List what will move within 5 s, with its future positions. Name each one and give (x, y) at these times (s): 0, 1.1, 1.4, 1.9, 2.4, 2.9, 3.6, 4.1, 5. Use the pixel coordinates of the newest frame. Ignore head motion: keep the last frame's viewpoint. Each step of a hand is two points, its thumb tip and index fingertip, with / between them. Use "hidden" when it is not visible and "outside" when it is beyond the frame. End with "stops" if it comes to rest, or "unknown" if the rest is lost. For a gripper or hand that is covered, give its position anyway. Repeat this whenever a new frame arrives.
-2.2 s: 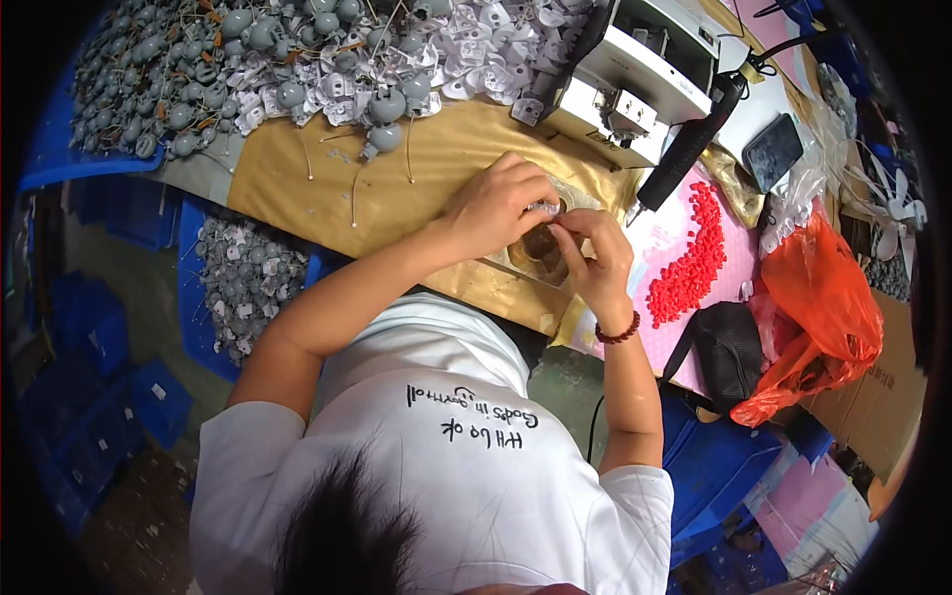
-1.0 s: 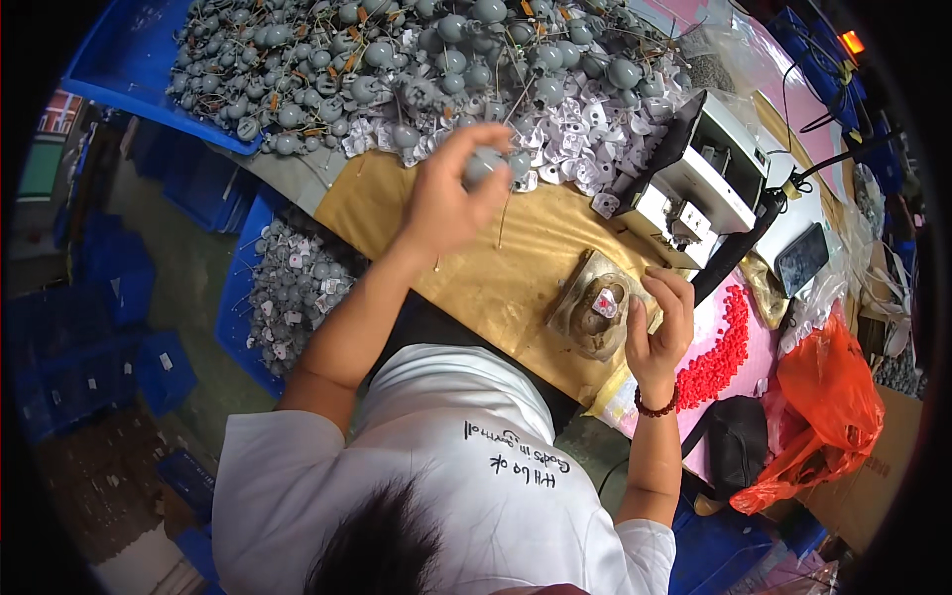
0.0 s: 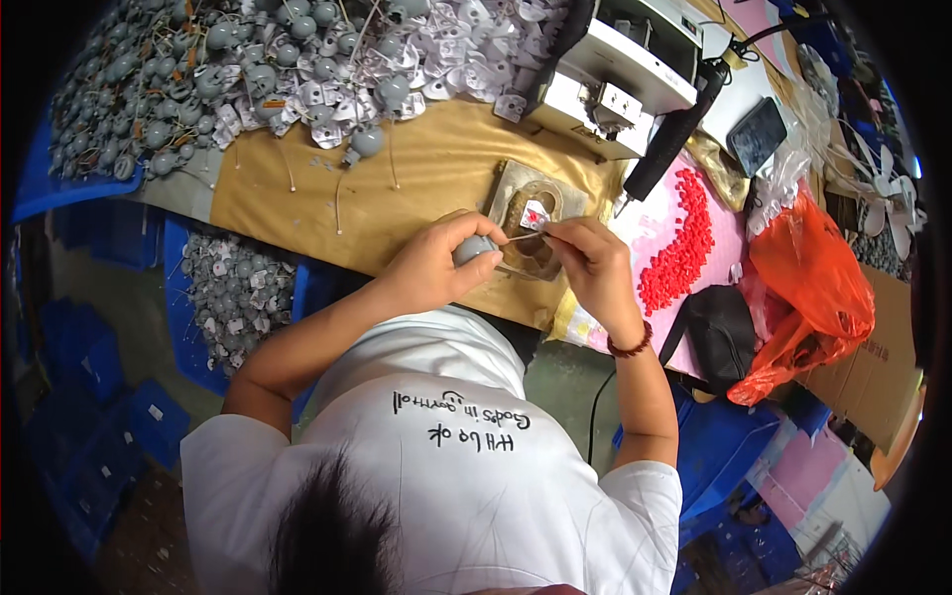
black electric screwdriver: (672, 137) (672, 137) (672, 137) (672, 137) (672, 137) (695, 131) (686, 69) (694, 163) (665, 180)
grey ball assembly with wires: (476, 253) (544, 243) (586, 234) (551, 207) (555, 208) (546, 207) (544, 209) (543, 216) (540, 218)
left hand: (493, 264)/(499, 245) (504, 249)/(537, 222) (504, 248)/(539, 221) (507, 240)/(530, 224) (532, 229)/(556, 197) (530, 224)/(546, 199) stops
right hand: (556, 242)/(549, 227) (581, 276)/(589, 242) (594, 245)/(606, 229) (554, 210)/(562, 209) (536, 213)/(562, 191) (670, 138)/(696, 134) (623, 72)/(661, 37) (581, 178)/(612, 167) (563, 200)/(594, 174)

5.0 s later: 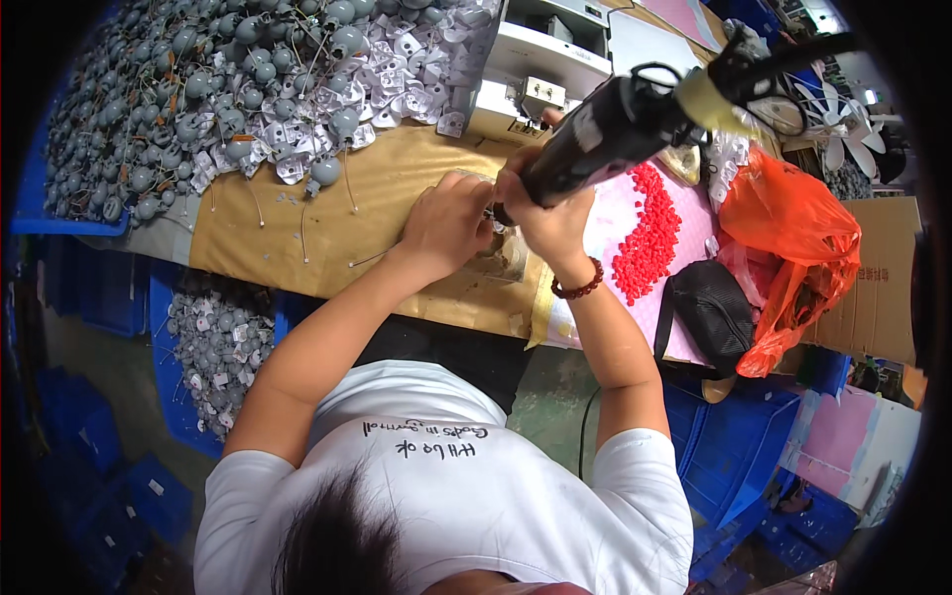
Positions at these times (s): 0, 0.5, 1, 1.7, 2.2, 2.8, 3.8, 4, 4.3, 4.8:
black electric screwdriver: (595, 141) (604, 102) stops
white plastic plate: (494, 226) (493, 228) (395, 263) hidden hidden hidden hidden hidden hidden hidden
grey ball assembly with wires: (492, 217) (496, 214) (388, 240) hidden hidden hidden hidden hidden hidden hidden
white plastic plate: hidden hidden hidden hidden hidden (427, 218) (487, 220) stops
grey ball assembly with wires: hidden hidden hidden hidden hidden hidden (221, 114) (348, 139) (466, 254) (450, 266)
left hand: (483, 226)/(491, 200) (485, 230)/(490, 206) (379, 273)/(372, 227) (222, 256)/(210, 244) (370, 139)/(375, 130) (417, 232)/(434, 210) (230, 118)/(239, 103) (344, 107)/(361, 95) (481, 214)/(486, 211) (466, 279)/(468, 247)
right hand: (499, 178)/(523, 148) (538, 187)/(545, 164) (529, 161)/(511, 160) (639, 212)/(641, 195) (638, 205)/(637, 198) (542, 220)/(542, 215) (513, 225)/(516, 200) (523, 192)/(527, 163) (509, 223)/(505, 205) (510, 236)/(497, 223)

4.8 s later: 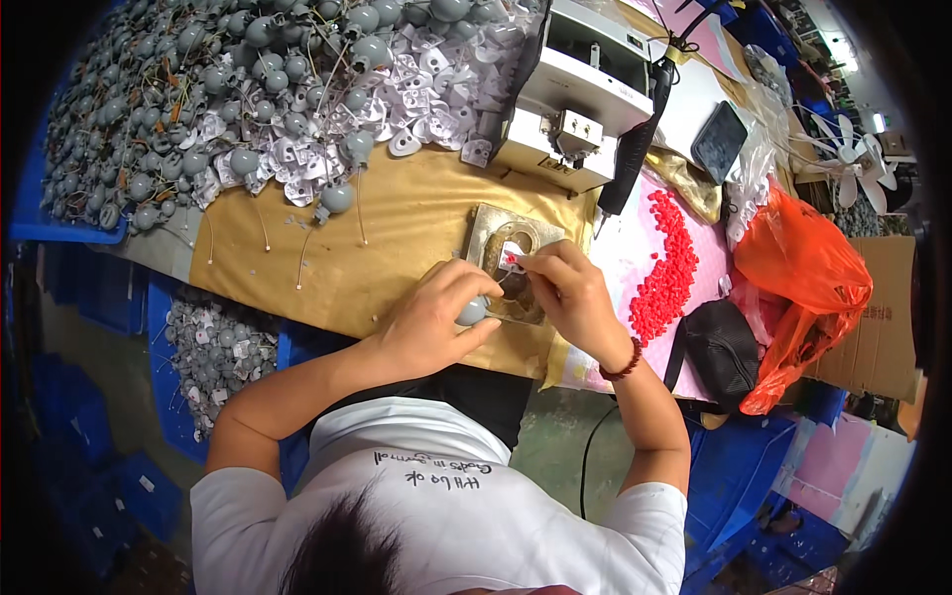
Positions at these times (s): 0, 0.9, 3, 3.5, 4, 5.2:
black electric screwdriver: (637, 141) (637, 141) (685, 69) (661, 174) (657, 222) (637, 148)
grey ball assembly with wires: (472, 309) (527, 266) (524, 246) (524, 250) (521, 255) (530, 251)
left hand: (489, 325)/(493, 292) (490, 292)/(512, 260) (509, 266)/(516, 243) (509, 265)/(517, 240) (508, 266)/(511, 249) (509, 273)/(519, 249)
right hand: (535, 280)/(524, 267) (562, 289)/(559, 257) (615, 67)/(654, 40) (563, 193)/(613, 124) (539, 232)/(596, 166) (539, 239)/(544, 218)

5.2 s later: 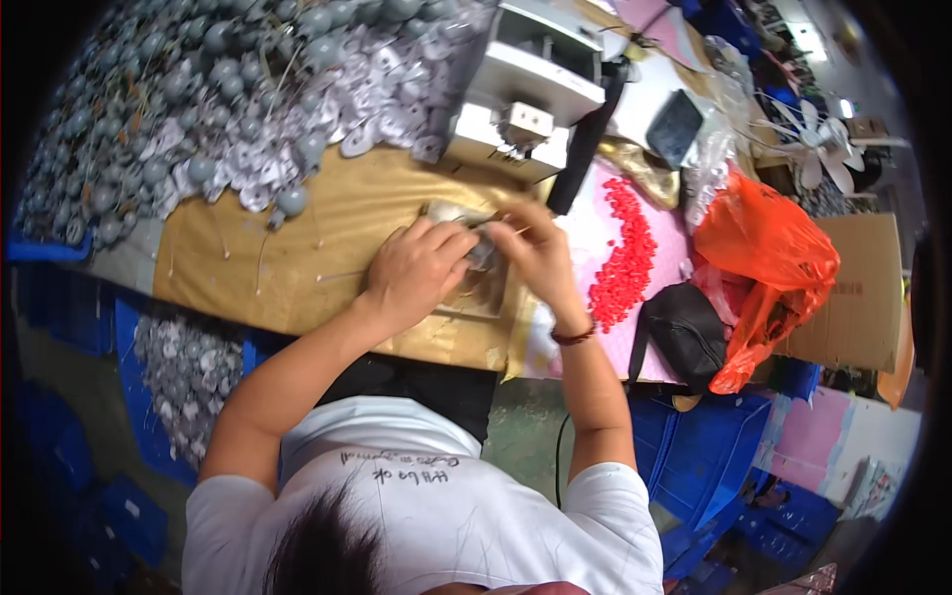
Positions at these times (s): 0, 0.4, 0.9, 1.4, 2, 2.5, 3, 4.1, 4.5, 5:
white plastic plate: (480, 256) (445, 243) (242, 338) hidden hidden hidden hidden hidden hidden hidden
grey ball assembly with wires: (482, 242) (459, 227) (252, 325) hidden hidden hidden hidden hidden hidden hidden
white plastic plate: hidden hidden hidden (259, 195) (275, 243) (444, 262) (464, 250) stops
left hand: (463, 266)/(471, 241) (432, 251)/(444, 217) (231, 341)/(239, 321) (251, 209)/(254, 193) (271, 261)/(268, 240) (436, 274)/(441, 251) (372, 247)/(368, 206) (402, 342)/(422, 275) (439, 321)/(431, 280) (419, 310)/(433, 278)
right hand: (491, 229)/(495, 209) (492, 181)/(477, 181) (520, 235)/(517, 219) (608, 248)/(606, 232) (613, 248)/(611, 233) (613, 244)/(610, 239) (612, 249)/(609, 238) (488, 307)/(496, 233) (488, 267)/(482, 256) (488, 283)/(469, 255)

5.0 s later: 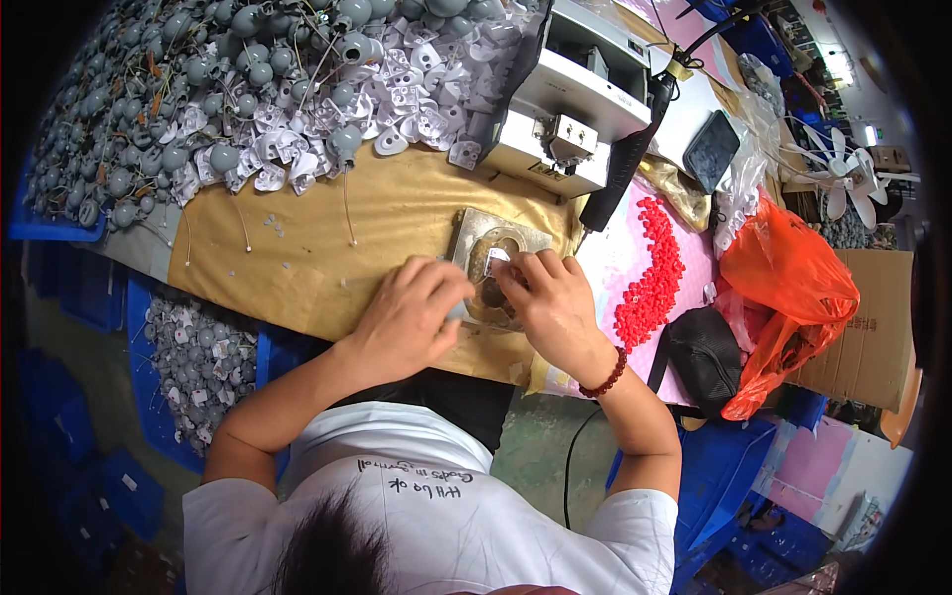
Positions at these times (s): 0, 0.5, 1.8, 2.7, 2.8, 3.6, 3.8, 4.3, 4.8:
black electric screwdriver: (626, 156) (626, 156) (626, 156) (751, 135) (722, 103) (664, 192) (663, 196) (649, 244) (656, 213)
grey ball assembly with wires: (457, 308) (520, 266) (511, 243) (506, 256) stops
left hand: (448, 322)/(466, 291) (473, 287)/(495, 264) (494, 271)/(506, 243) (491, 277)/(502, 250) stops
right hand: (520, 299)/(504, 269) (549, 280)/(555, 250) (503, 265)/(524, 227) (647, 103)/(672, 113) (632, 78)/(655, 86) (536, 218)/(565, 208) (537, 220)/(565, 212) (524, 248)/(596, 197) (536, 231)/(612, 166)

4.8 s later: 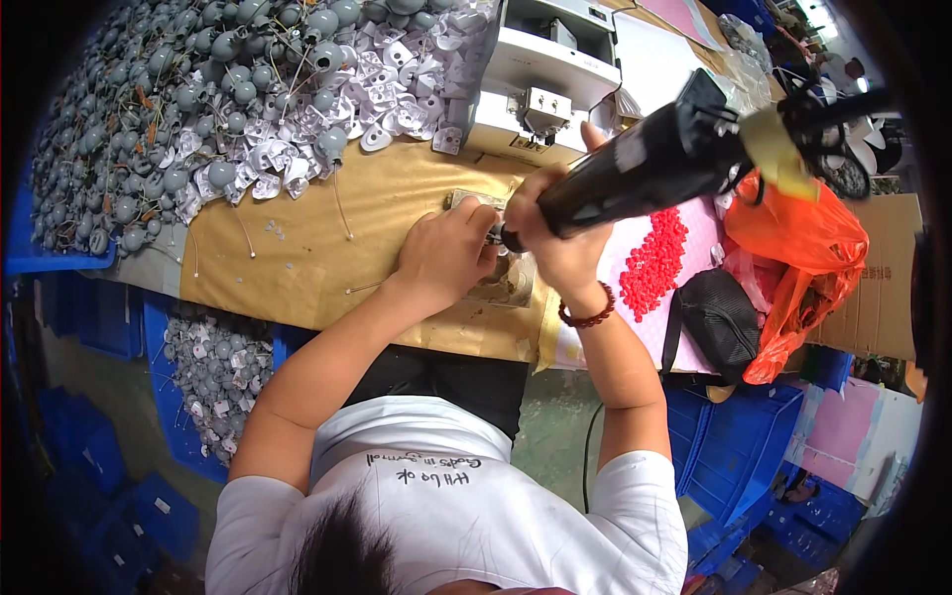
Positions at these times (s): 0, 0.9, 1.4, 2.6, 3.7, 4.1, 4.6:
black electric screwdriver: (632, 167) (612, 112) stops
white plastic plate: hidden hidden hidden (358, 261) (487, 239) (494, 244) (494, 244)
left hand: (490, 252)/(490, 223) (465, 270)/(474, 233) (218, 313)/(216, 290) (351, 268)/(347, 246) (405, 20)/outside outside (411, 2)/outside
right hand: (517, 200)/(584, 128) (515, 177)/(504, 174) (545, 240)/(539, 227) (645, 252)/(641, 241) (499, 259)/(494, 245) (525, 241)/(533, 211) (550, 238)/(549, 223)

